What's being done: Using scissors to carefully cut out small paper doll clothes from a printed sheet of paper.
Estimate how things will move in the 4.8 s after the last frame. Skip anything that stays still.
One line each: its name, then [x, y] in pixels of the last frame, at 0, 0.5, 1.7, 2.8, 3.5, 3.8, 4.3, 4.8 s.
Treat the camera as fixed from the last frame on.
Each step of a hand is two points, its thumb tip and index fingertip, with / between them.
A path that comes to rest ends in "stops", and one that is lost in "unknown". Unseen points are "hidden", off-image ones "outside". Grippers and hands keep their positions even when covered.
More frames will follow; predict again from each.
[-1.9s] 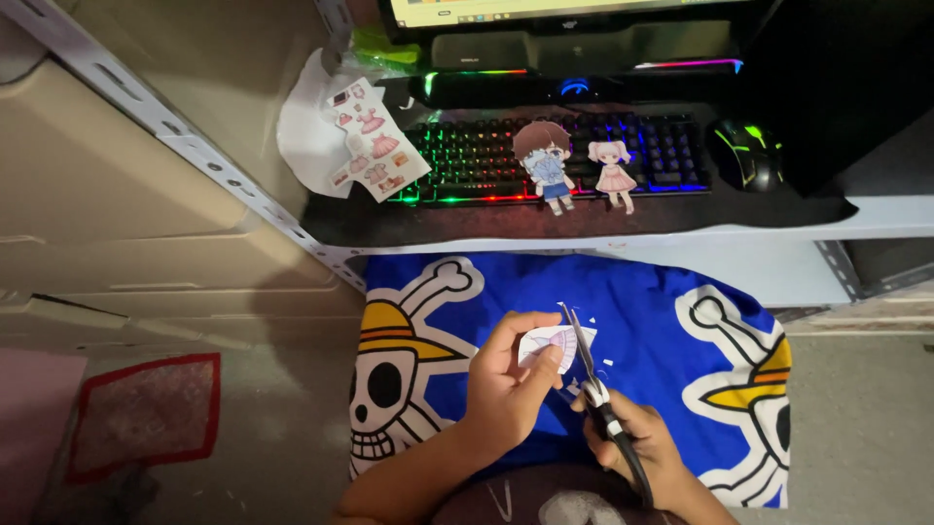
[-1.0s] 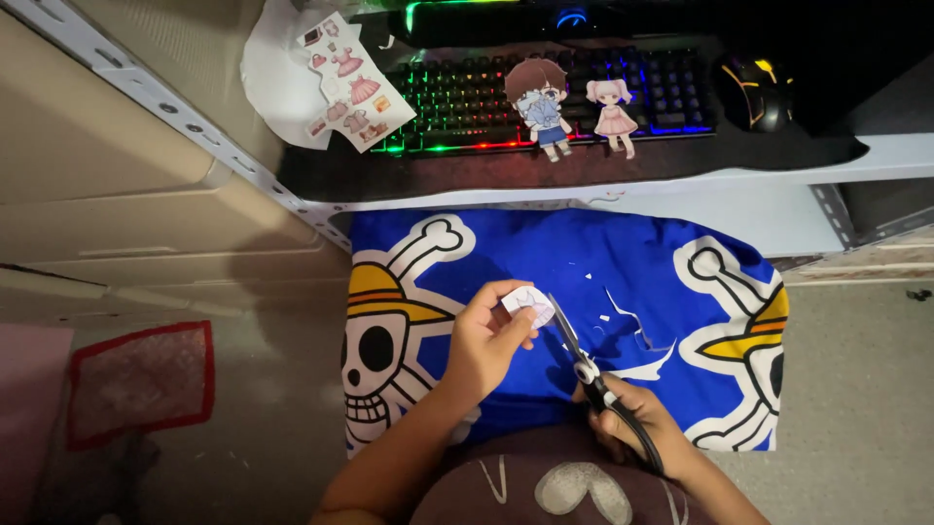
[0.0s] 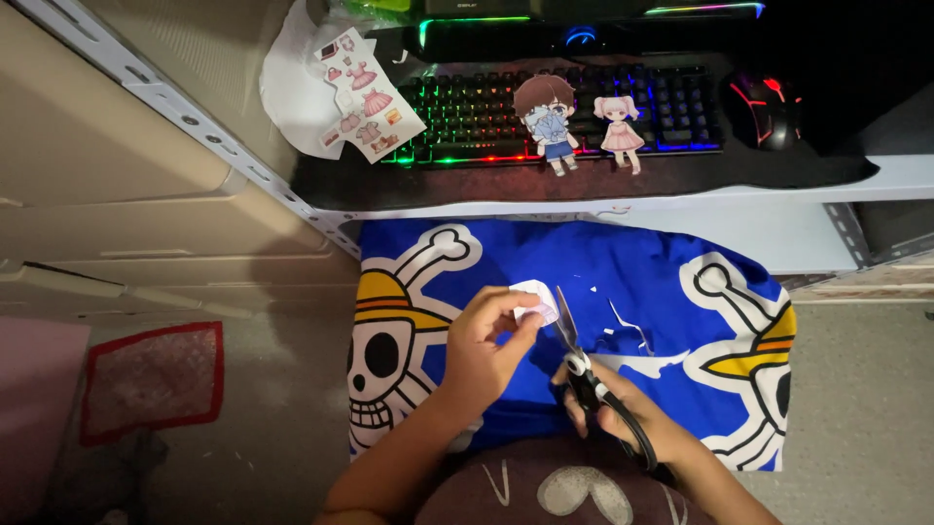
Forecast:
small lilac paper dress cutout: [534, 303] [545, 312] [550, 319] [547, 319] stops
left hand: [539, 316]/[540, 303] [551, 328]/[550, 308] [552, 328]/[554, 314] [550, 326]/[547, 292] [549, 316]/[556, 291] [550, 318]/[556, 290] [552, 320]/[551, 296] [552, 321]/[546, 293]
right hand: [602, 414]/[554, 384] [607, 415]/[554, 374] [604, 415]/[557, 375] [598, 420]/[545, 356] [601, 418]/[552, 344] [590, 423]/[546, 351] [588, 425]/[547, 356] [586, 427]/[545, 369]

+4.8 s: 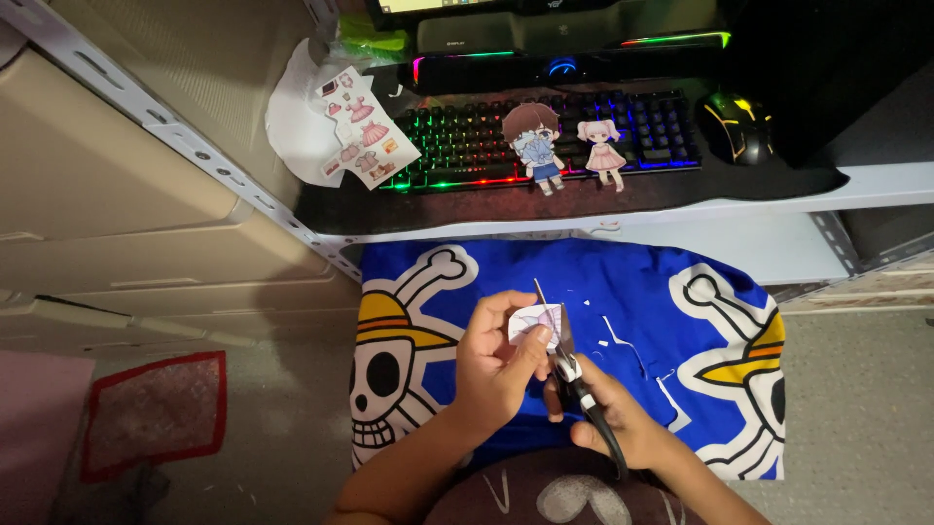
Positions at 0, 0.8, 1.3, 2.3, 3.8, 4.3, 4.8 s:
right hand: [579, 431]/[540, 379] [598, 434]/[545, 364] [596, 428]/[545, 358] [591, 426]/[544, 354] [588, 425]/[544, 378] stops

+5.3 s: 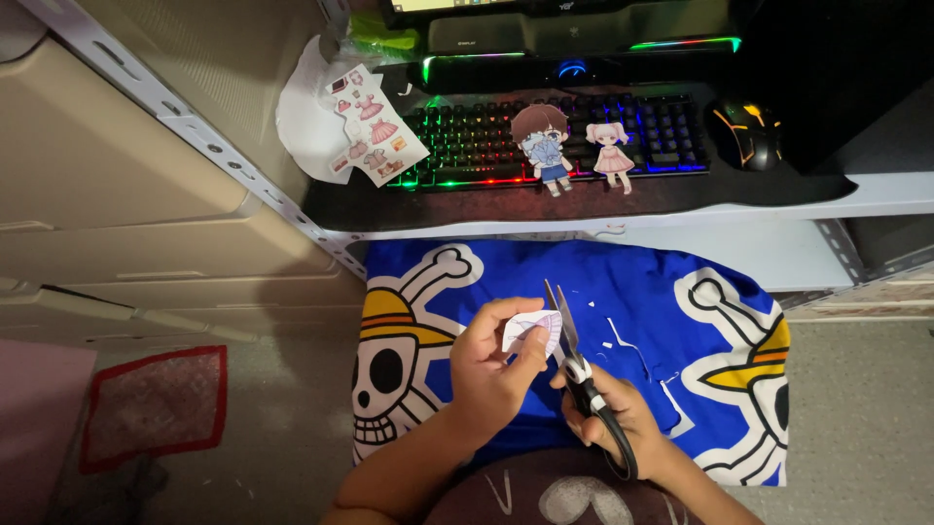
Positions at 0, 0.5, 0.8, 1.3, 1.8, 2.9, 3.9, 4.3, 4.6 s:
left hand: [544, 332]/[542, 310] [541, 332]/[540, 304] [535, 328]/[523, 292] [538, 331]/[538, 320] [545, 336]/[551, 312] stops
right hand: [589, 432]/[554, 386] [588, 433]/[554, 387] [589, 438]/[556, 395] [608, 438]/[551, 393] [606, 434]/[548, 387] [605, 436]/[550, 389] [607, 441]/[552, 391] stops

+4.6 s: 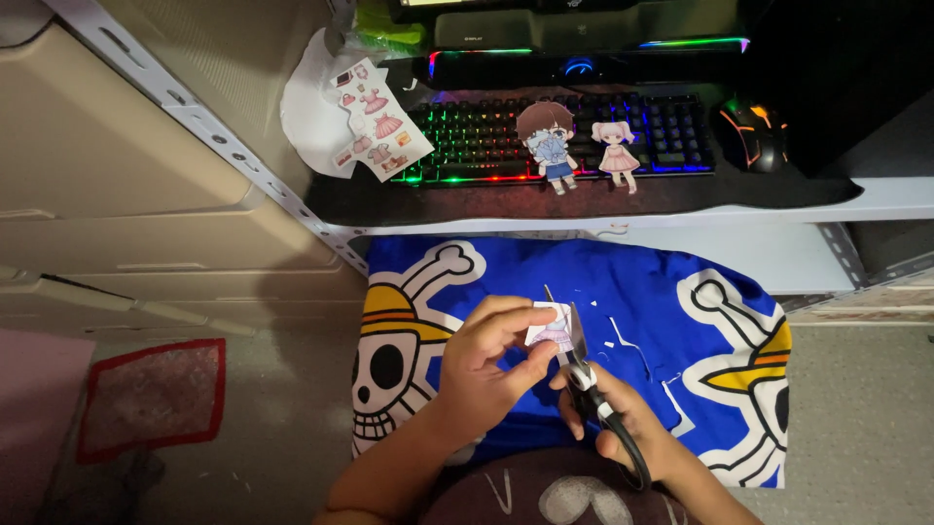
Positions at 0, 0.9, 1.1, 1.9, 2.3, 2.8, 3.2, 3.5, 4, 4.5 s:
right hand: [609, 443]/[553, 388] [610, 439]/[548, 387] [620, 437]/[548, 391] [616, 430]/[548, 383] [614, 426]/[549, 380] [611, 427]/[551, 381] [610, 428]/[552, 380] [609, 421]/[552, 374] [604, 423]/[550, 377] [600, 429]/[549, 384]

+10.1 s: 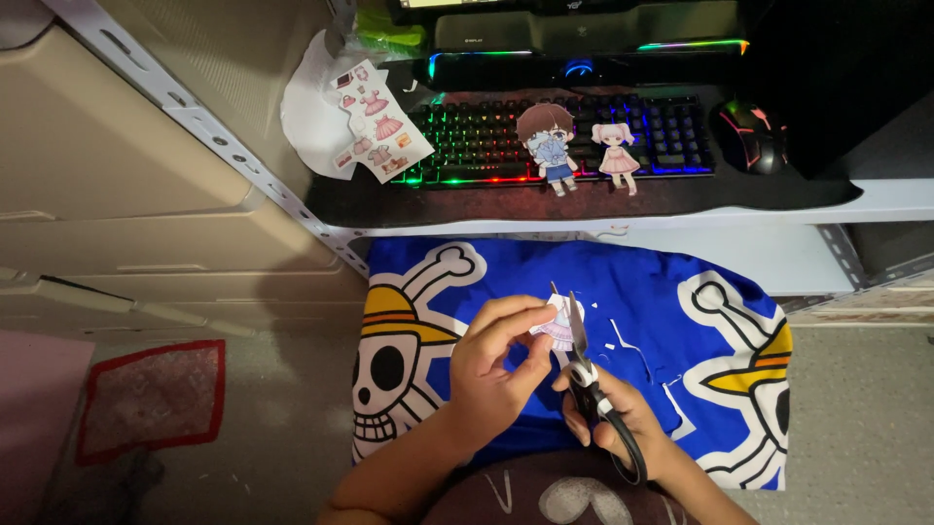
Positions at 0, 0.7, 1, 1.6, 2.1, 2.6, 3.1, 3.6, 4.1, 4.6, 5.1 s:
small lilac paper dress cutout: [553, 322] [557, 330] [557, 329] [560, 330] [560, 331] [563, 339] stops
left hand: [548, 337]/[554, 313] [561, 340]/[545, 310] [561, 340]/[545, 310] [564, 343]/[552, 314] [565, 343]/[551, 327] [563, 339]/[548, 320] [560, 341]/[553, 314] [561, 343]/[554, 322] [561, 344]/[551, 325] stops
right hand: [602, 437]/[555, 388] [608, 437]/[550, 385] [605, 434]/[551, 384] [606, 438]/[548, 379] [606, 435]/[551, 383] [613, 438]/[542, 388] [610, 435]/[549, 395] [608, 431]/[547, 372] stops

